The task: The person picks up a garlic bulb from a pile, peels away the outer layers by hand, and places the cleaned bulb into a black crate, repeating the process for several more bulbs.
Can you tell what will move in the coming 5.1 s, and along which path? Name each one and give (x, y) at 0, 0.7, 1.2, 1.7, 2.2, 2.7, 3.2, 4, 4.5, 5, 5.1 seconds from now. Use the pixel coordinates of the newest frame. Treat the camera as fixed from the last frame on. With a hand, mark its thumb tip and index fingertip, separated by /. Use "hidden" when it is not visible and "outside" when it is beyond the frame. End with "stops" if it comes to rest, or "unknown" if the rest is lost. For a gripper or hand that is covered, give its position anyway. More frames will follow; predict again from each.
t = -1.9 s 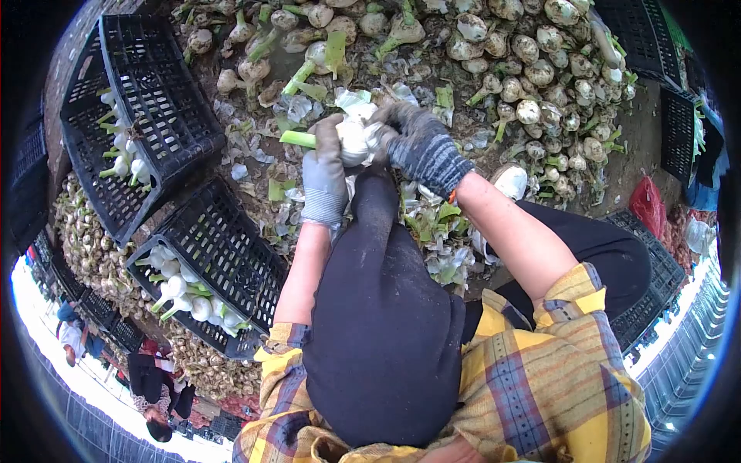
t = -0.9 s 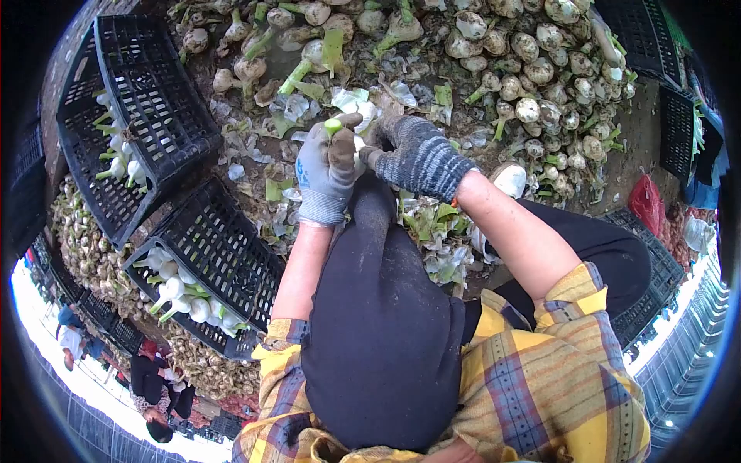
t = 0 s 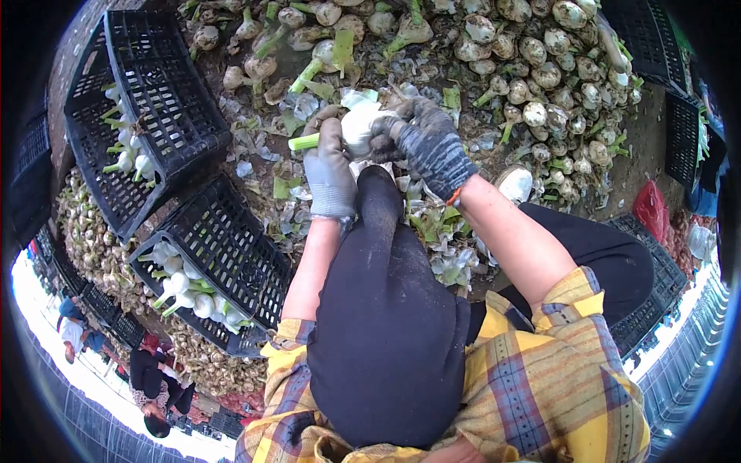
white garlic bulb with short green stalk: (360, 131) (231, 252) hidden hidden hidden hidden hidden hidden hidden hidden hidden
large garlic bulb with long pale stalk: (325, 54) (325, 54) (325, 54) (325, 54) (366, 112) (368, 124) (363, 125) (362, 122) (362, 126) (371, 133) (372, 135)
left hand: (331, 121)/(335, 111) (200, 246)/(206, 225) (202, 312)/(198, 306) (309, 69)/(291, 65) (383, 92)/(370, 82) (349, 107)/(355, 97) (337, 108)/(350, 101) (374, 117)/(344, 95) (364, 123)/(353, 106) (363, 120)/(362, 112) (357, 122)/(375, 114)
right hand: (386, 121)/(388, 120) (402, 133)/(402, 124) (404, 130)/(403, 120) (414, 113)/(410, 103) (382, 107)/(379, 80) (394, 124)/(382, 118) (374, 115)/(373, 108) (390, 126)/(393, 106) (394, 118)/(402, 103) stops

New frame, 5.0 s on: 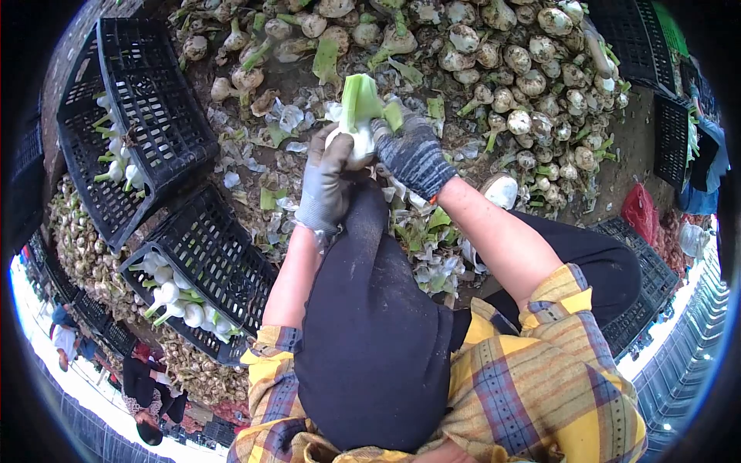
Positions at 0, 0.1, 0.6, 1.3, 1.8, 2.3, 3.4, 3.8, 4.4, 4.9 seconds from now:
large garlic bulb with long pale stalk: (354, 145) (356, 147) (356, 148) (323, 142) (309, 149) (339, 156) (344, 149) (335, 150) (337, 149) (323, 154)
left hand: (344, 135)/(345, 125) (338, 137)/(357, 128) (339, 141)/(358, 128) (291, 124)/(327, 127) (268, 132)/(301, 125) (313, 129)/(338, 126) (323, 129)/(339, 127) (311, 134)/(332, 128) (312, 135)/(326, 125) (303, 138)/(318, 128)
right hand: (374, 131)/(381, 114) (377, 128)/(380, 118) (383, 135)/(379, 133) (395, 139)/(384, 126) (379, 147)/(390, 108) (351, 146)/(352, 151) (358, 160)/(363, 144) (388, 130)/(367, 122) (387, 118)/(376, 111) (361, 154)/(337, 108)

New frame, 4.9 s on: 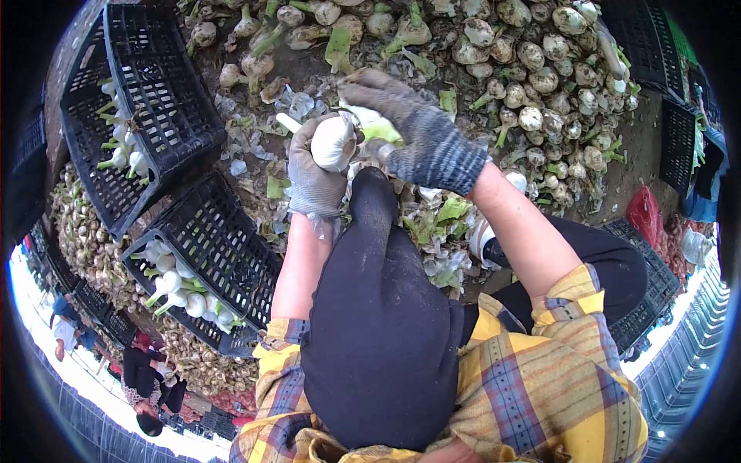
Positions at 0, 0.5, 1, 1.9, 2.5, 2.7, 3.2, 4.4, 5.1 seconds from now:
large garlic bulb with long pale stalk: (333, 142) (318, 138) (388, 94) (399, 106) (390, 131) (395, 125) (397, 133) (176, 309) (235, 331)
cleaver with wooden handle: (609, 53) (609, 53) (609, 53) (606, 32) (425, 116) (405, 161) (405, 168) (620, 45) (605, 58)
left hand: (316, 124)/(331, 115) (288, 127)/(324, 113) (342, 128)/(294, 101) (431, 131)/(382, 73) (420, 158)/(404, 95) (418, 159)/(400, 97) (420, 163)/(404, 101) (193, 293)/(169, 301) (272, 152)/(242, 125)
right hand: (377, 142)/(354, 94) (377, 166)/(375, 141) (380, 129)/(395, 69) (600, 41)/(610, 37) (489, 169)/(480, 123) (470, 196)/(456, 151) (467, 197)/(456, 157) (610, 61)/(615, 63) (517, 8)/outside

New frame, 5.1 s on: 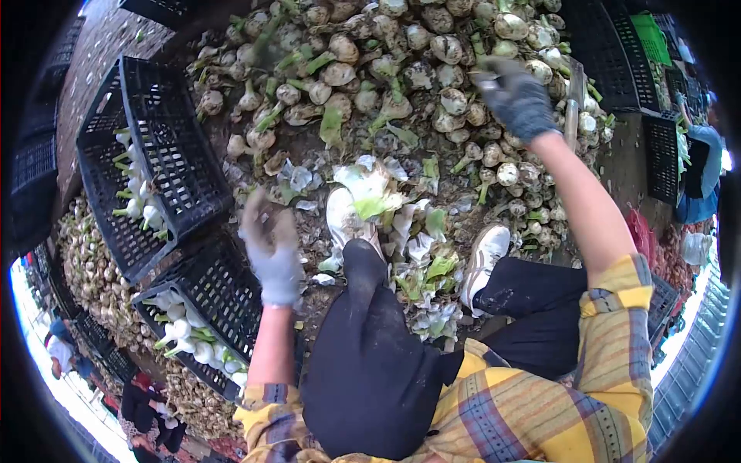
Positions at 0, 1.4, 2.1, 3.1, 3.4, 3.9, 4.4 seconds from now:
small garlic bulb with green stalk: hidden (362, 183) (360, 192) (353, 191) (356, 191) (323, 190) (356, 208)
left hand: (278, 227)/(253, 204) (352, 174)/(350, 161) (346, 175)/(353, 169) (328, 178)/(359, 177) (339, 176)/(352, 175) (297, 181)/(326, 178) (330, 185)/(349, 180)
right hand: (480, 80)/(490, 65) (367, 178)/(370, 179) (377, 190)/(376, 181) (392, 184)/(393, 178) (388, 186)/(386, 182) (388, 200)/(387, 187) (351, 192)/(351, 178)

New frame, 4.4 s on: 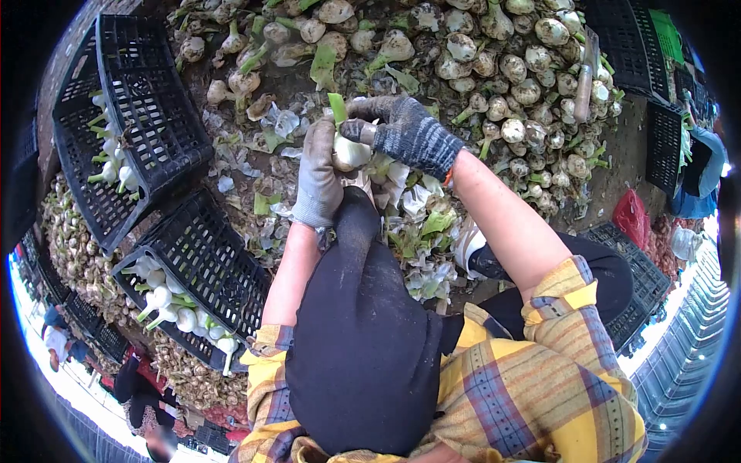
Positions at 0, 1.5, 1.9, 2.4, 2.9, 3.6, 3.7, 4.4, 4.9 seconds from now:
small garlic bulb with green stalk: (351, 150) (340, 156) (343, 148) (346, 156) (340, 147) (338, 159) (339, 156) (336, 147) (292, 168)
left hand: (321, 123)/(343, 120) (314, 127)/(343, 125) (332, 130)/(330, 118) (329, 132)/(343, 124) (321, 131)/(320, 122) (325, 136)/(323, 130) (325, 137)/(323, 129) (310, 132)/(320, 122) (278, 156)/(276, 137)
right hand: (346, 130)/(346, 117) (344, 144)/(347, 154) (363, 143)/(362, 139) (347, 143)/(348, 158) (352, 151)/(354, 155) (354, 161)/(359, 154) (359, 155)/(365, 149) (367, 135)/(361, 131) (376, 141)/(380, 119)

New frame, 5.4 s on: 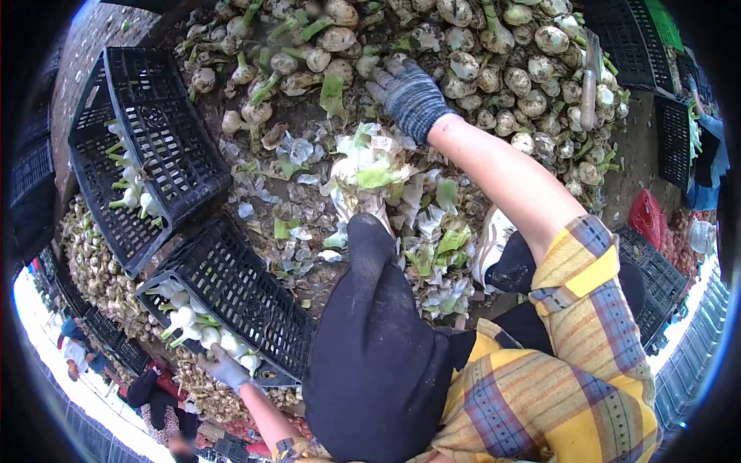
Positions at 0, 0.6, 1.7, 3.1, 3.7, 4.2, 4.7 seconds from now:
garlic bulb with thick leafy green stalk: (396, 65) (390, 75) (341, 164) (346, 166) (360, 178) (355, 179) (329, 181)
left hand: (211, 344)/(198, 349) (259, 237)/(230, 218) (344, 156)/(326, 142) (340, 156)/(345, 146) (335, 173)/(358, 162) (348, 169)/(346, 155) (300, 157)/(334, 157)
right hand: (390, 95)/(374, 80) (384, 91)/(382, 86) (366, 161)/(366, 155) (378, 150)/(381, 150) (388, 156)/(374, 152) (380, 164)/(377, 147) (400, 161)/(392, 150)

